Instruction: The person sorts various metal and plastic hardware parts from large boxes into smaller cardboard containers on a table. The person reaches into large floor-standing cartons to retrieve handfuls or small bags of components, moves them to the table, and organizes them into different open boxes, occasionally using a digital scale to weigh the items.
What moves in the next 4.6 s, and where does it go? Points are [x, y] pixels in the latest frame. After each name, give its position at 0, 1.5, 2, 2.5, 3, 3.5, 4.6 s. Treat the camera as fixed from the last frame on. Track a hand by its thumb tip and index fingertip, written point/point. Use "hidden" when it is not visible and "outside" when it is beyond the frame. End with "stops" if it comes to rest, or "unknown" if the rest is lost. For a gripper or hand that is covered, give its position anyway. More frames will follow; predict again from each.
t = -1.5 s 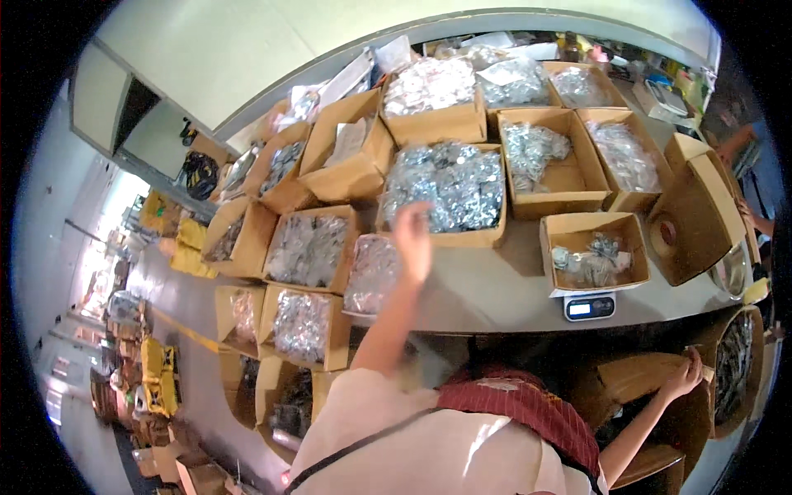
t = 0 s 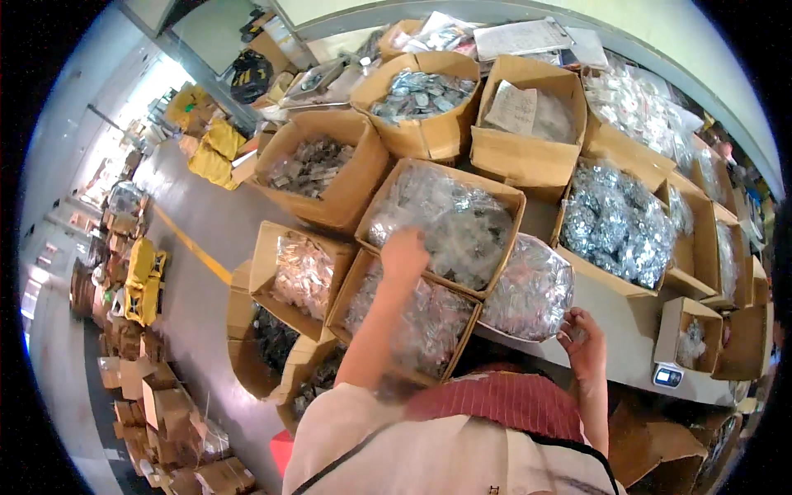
small clear bags of metal hardware: hidden hidden [374, 209] [494, 321] [514, 333] [559, 365] [661, 389]
small clear bag of wooden dowels: hidden hidden hidden hidden [294, 264] hidden [531, 343]
left hand: [424, 245]/[420, 235] [351, 184]/[350, 181] [335, 203]/[341, 190] [320, 269]/[304, 258] [291, 270]/[292, 262] [401, 308]/[395, 297] [582, 310]/[579, 310]
right hand: [586, 315]/[576, 310] [602, 330]/[597, 331] [556, 289]/[538, 294] [489, 310]/[482, 313] [512, 315]/[506, 318] [563, 340]/[553, 339] [679, 382]/[671, 379]

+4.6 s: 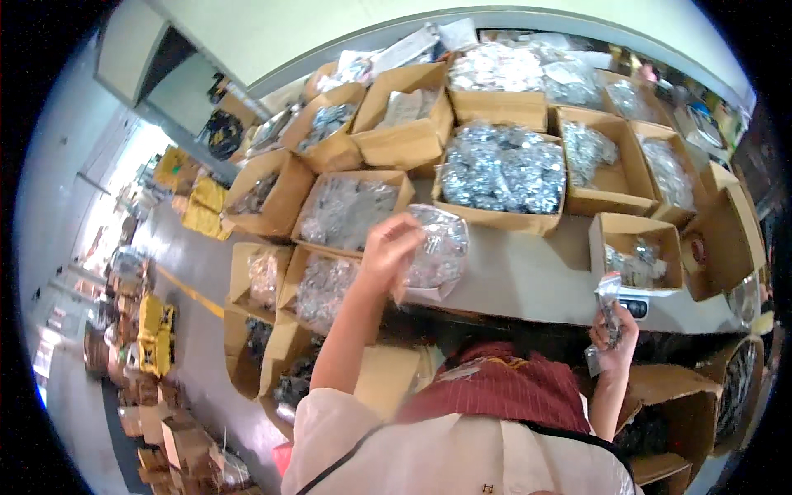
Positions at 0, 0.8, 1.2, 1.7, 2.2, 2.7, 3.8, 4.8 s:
small clear bags of metal hardware: [608, 319] [664, 248] [645, 257] stops
small clear bag of wooden dowels: [400, 277] [643, 223] [618, 267] stops
clear bags of round black plastic parts: hidden hidden hidden hidden hidden hidden [299, 379] [495, 320]
left hand: [421, 233]/[420, 235] [639, 213]/[636, 210] [466, 322]/[470, 317] [329, 360]/[324, 352] [294, 329]/[294, 329] [310, 316]/[309, 319] [298, 368]/[298, 370] [490, 346]/[499, 335]
right hand: [622, 302]/[610, 302] [677, 255]/[685, 247] [584, 336]/[581, 331] [514, 296]/[512, 288] [529, 307]/[549, 285] [513, 306]/[538, 287] [524, 291]/[517, 294] [610, 366]/[607, 353]

